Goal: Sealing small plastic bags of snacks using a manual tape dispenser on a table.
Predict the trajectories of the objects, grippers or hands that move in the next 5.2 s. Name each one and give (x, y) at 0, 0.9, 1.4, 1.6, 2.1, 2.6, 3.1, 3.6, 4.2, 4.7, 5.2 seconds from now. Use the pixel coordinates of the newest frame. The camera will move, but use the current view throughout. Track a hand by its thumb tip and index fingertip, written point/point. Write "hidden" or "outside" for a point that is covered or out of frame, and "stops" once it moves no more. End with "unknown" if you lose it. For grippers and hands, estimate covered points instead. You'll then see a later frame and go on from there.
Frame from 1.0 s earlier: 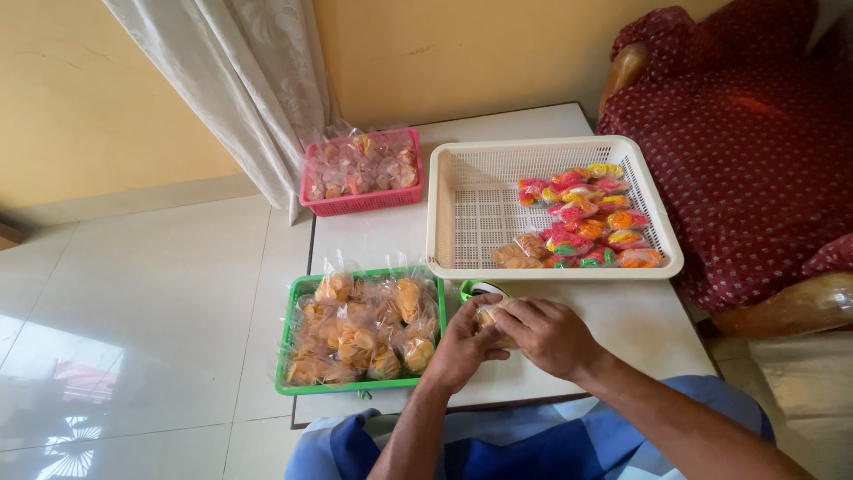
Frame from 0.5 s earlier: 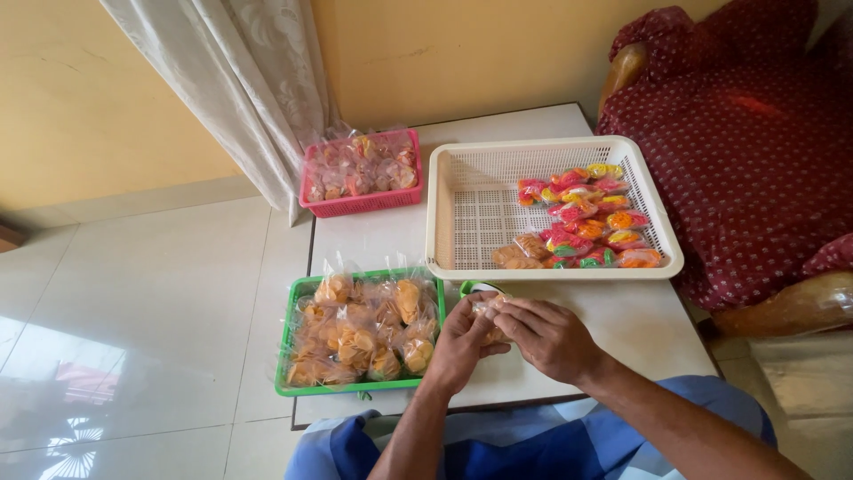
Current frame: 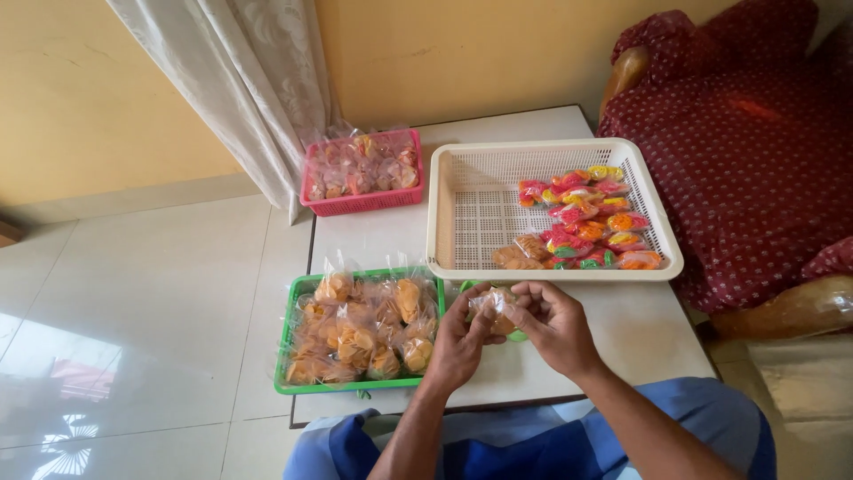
left hand: (489, 305)/(489, 282) (477, 306)/(471, 286) stops
right hand: (510, 310)/(513, 291) (537, 301)/(530, 297) (528, 312)/(517, 316) (522, 309)/(526, 319) (529, 313)/(531, 323) (537, 316)/(540, 328) (527, 318)/(532, 329) (528, 319)/(531, 329) (529, 323)/(529, 329) (540, 325)/(541, 331) (509, 317)/(507, 326)

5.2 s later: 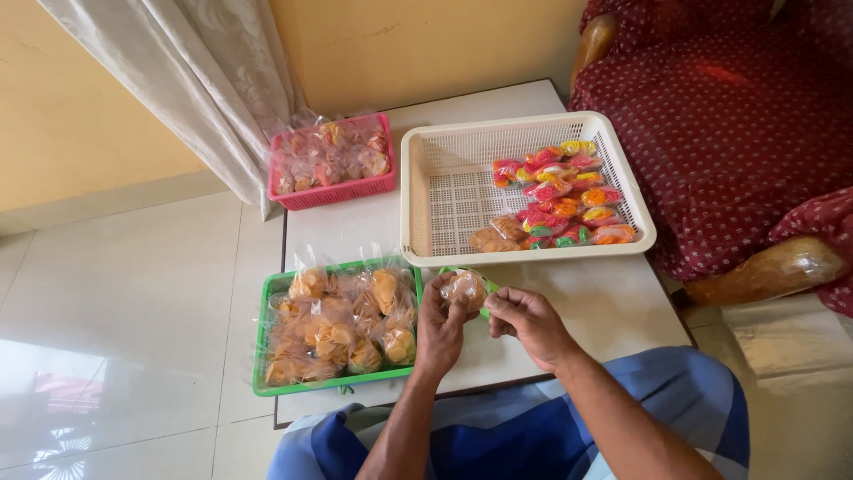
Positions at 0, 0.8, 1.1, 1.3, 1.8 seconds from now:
right hand: (488, 301)/(486, 311) (476, 296)/(480, 308) (474, 297)/(478, 311) (473, 296)/(477, 315) (464, 298)/(475, 306)

